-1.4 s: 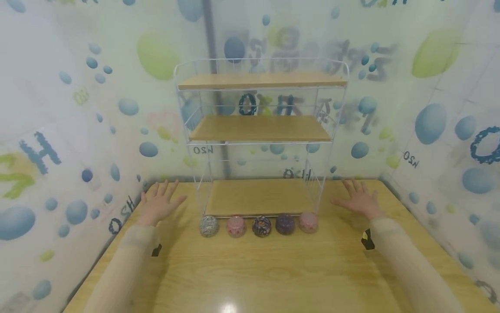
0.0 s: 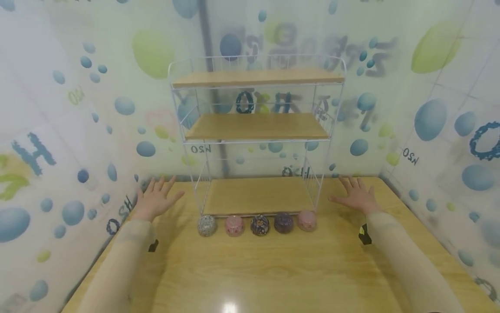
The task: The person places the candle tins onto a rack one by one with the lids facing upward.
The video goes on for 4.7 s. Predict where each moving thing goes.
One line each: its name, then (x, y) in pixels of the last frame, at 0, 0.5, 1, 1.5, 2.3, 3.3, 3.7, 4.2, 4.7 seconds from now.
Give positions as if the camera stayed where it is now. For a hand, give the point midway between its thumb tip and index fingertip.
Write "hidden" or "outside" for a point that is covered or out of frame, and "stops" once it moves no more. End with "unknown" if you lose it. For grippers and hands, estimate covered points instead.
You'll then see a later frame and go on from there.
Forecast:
right hand: (331, 187) (332, 187) (330, 186) (329, 185) (330, 187) (329, 196) (326, 200) (324, 204) (317, 209)

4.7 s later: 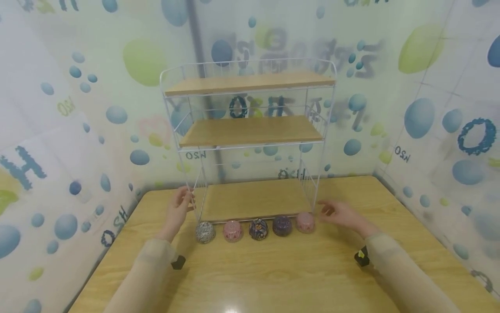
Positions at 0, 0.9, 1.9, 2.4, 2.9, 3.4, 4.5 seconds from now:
right hand: (314, 210) (310, 218) (302, 220) (300, 221) (300, 223) stops

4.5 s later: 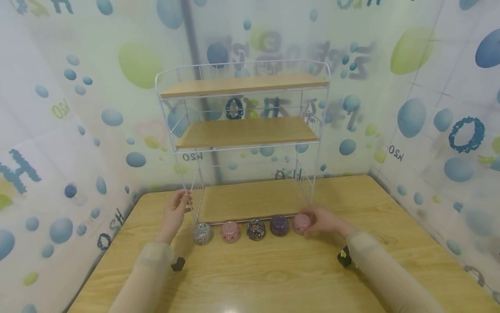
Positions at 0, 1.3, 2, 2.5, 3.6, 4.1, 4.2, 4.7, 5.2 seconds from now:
light pink candle tin: (302, 223) (303, 217) (302, 213) (299, 211) (297, 208) stops
right hand: (298, 225) (297, 217) (298, 214) (295, 212) (292, 209) stops

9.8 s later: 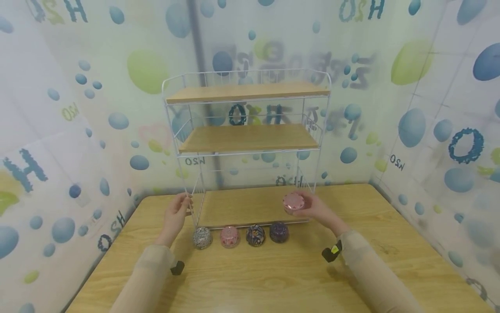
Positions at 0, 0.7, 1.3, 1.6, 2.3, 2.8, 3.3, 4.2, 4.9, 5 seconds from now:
light pink candle tin: (294, 203) (292, 195) (284, 186) (280, 182) (275, 172) (273, 164) (273, 153) (272, 133) (268, 119) (267, 116)
right hand: (288, 204) (287, 196) (277, 188) (273, 184) (269, 173) (267, 165) (267, 154) (266, 133) (262, 118) (261, 116)

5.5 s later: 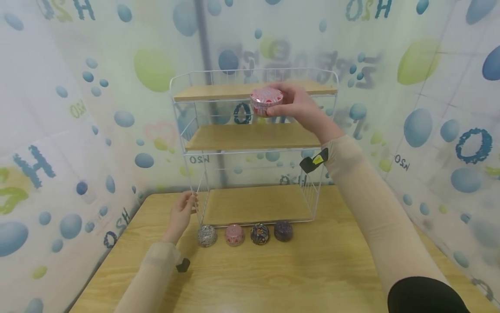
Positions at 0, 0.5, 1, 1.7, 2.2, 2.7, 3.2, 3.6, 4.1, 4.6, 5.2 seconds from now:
light pink candle tin: (266, 102) (258, 92) (250, 84) (239, 74) (234, 73) (228, 75) (219, 79) (212, 82) (209, 83) (205, 83) (205, 84)
right hand: (259, 102) (251, 91) (243, 84) (231, 74) (224, 74) (217, 76) (206, 83) (207, 86) (202, 86) (194, 89) (193, 88)

